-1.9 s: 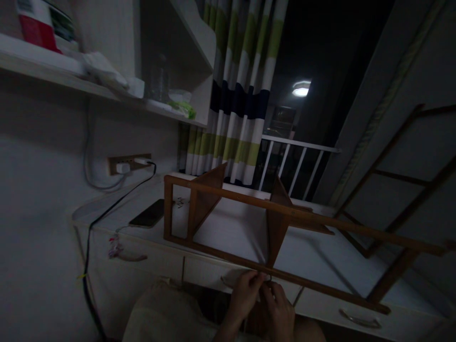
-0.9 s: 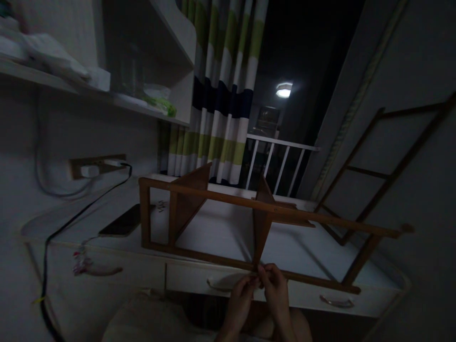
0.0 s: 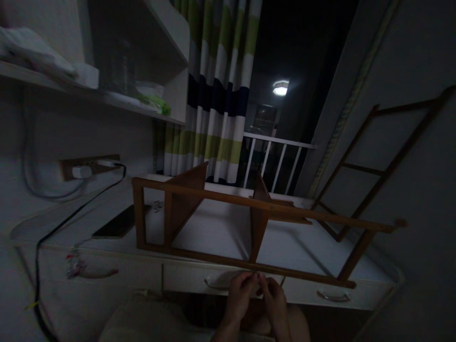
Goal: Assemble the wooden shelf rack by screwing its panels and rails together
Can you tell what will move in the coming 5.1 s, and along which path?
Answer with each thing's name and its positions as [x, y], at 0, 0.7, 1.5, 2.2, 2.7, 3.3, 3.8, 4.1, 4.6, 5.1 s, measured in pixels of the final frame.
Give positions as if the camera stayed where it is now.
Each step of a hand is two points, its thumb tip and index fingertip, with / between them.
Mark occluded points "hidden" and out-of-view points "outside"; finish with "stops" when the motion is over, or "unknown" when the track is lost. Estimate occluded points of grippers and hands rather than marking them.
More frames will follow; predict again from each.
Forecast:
small metal hex key: [258, 276] [257, 281] [255, 282] [254, 283] [254, 275] [252, 271] [259, 266] [261, 271] [255, 276] [256, 277]
left hand: [258, 273]/[260, 279] [256, 273]/[258, 281] [254, 274]/[256, 276] [253, 271]/[255, 277] [251, 270]/[254, 276] [235, 266]/[240, 265] [235, 274]/[236, 265] [239, 277]/[243, 269] [245, 278]/[246, 271] [248, 270]/[245, 258]
right hand: [261, 275]/[259, 290] [259, 289]/[257, 285] [246, 296]/[242, 284] [261, 298]/[250, 285] [255, 287]/[250, 282] [251, 279]/[249, 269] [256, 272]/[258, 273] [258, 273]/[262, 275] [259, 276]/[262, 278] [259, 279]/[257, 279]

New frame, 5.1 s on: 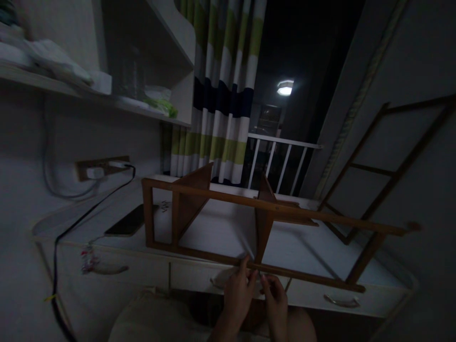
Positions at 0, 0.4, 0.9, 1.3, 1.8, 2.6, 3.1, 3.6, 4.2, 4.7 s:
right hand: [264, 279]/[262, 280] [262, 281]/[257, 281] [259, 281]/[252, 279] [259, 283]/[254, 281] [258, 282]/[254, 276] [259, 280]/[253, 274] [259, 289]/[252, 287] [275, 309]/[280, 312] [264, 281]/[266, 265] [260, 264]/[261, 264]

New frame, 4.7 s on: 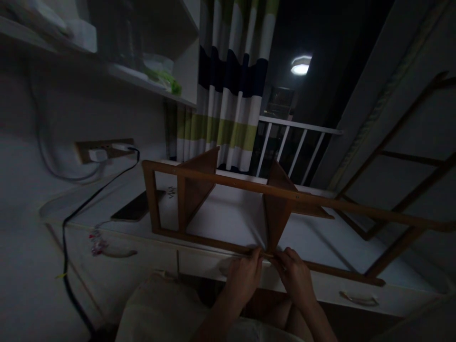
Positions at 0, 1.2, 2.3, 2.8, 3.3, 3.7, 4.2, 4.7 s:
wooden shelf panel: [309, 208] [309, 208] [309, 208] [304, 200] [299, 190] [304, 185] [318, 178] [330, 182]
left hand: [260, 260]/[261, 250] [242, 240]/[241, 233] unknown

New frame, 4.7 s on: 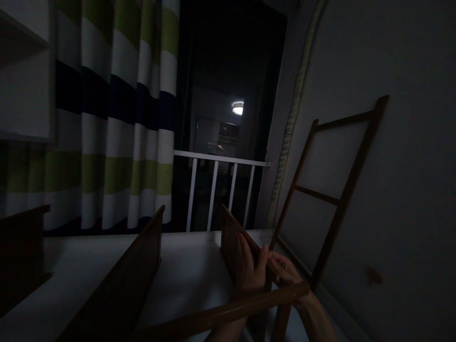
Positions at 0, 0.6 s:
right hand: [269, 259]/[269, 272] [267, 243]/[258, 240]

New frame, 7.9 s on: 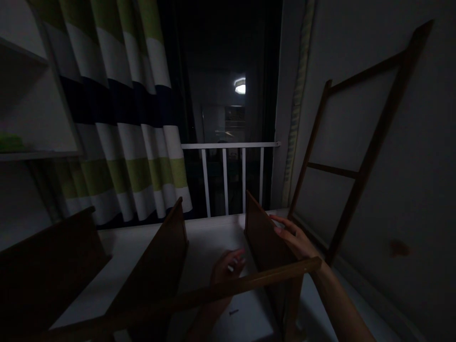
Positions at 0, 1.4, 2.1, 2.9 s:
wooden shelf panel: [269, 253] [264, 243] [267, 232] [269, 239]
small metal screw: hidden [291, 227] [331, 237] hidden
left hand: [244, 262]/[246, 257] [289, 223]/[293, 225] [295, 231]/[301, 243] [296, 236]/[290, 249]
right hand: [275, 229]/[270, 218] [291, 233]/[292, 225] [331, 252]/[334, 246] [311, 283]/[307, 275]

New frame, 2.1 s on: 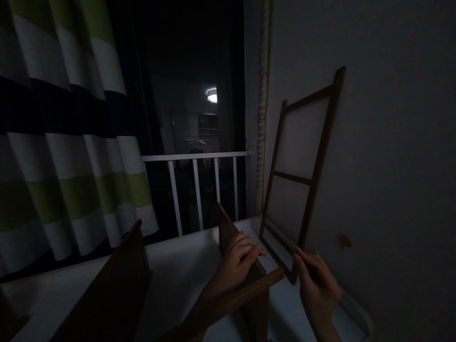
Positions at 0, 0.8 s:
left hand: [261, 246]/[268, 256] [263, 250]/[259, 264]
right hand: [293, 261]/[294, 256] [277, 298]/[273, 291]

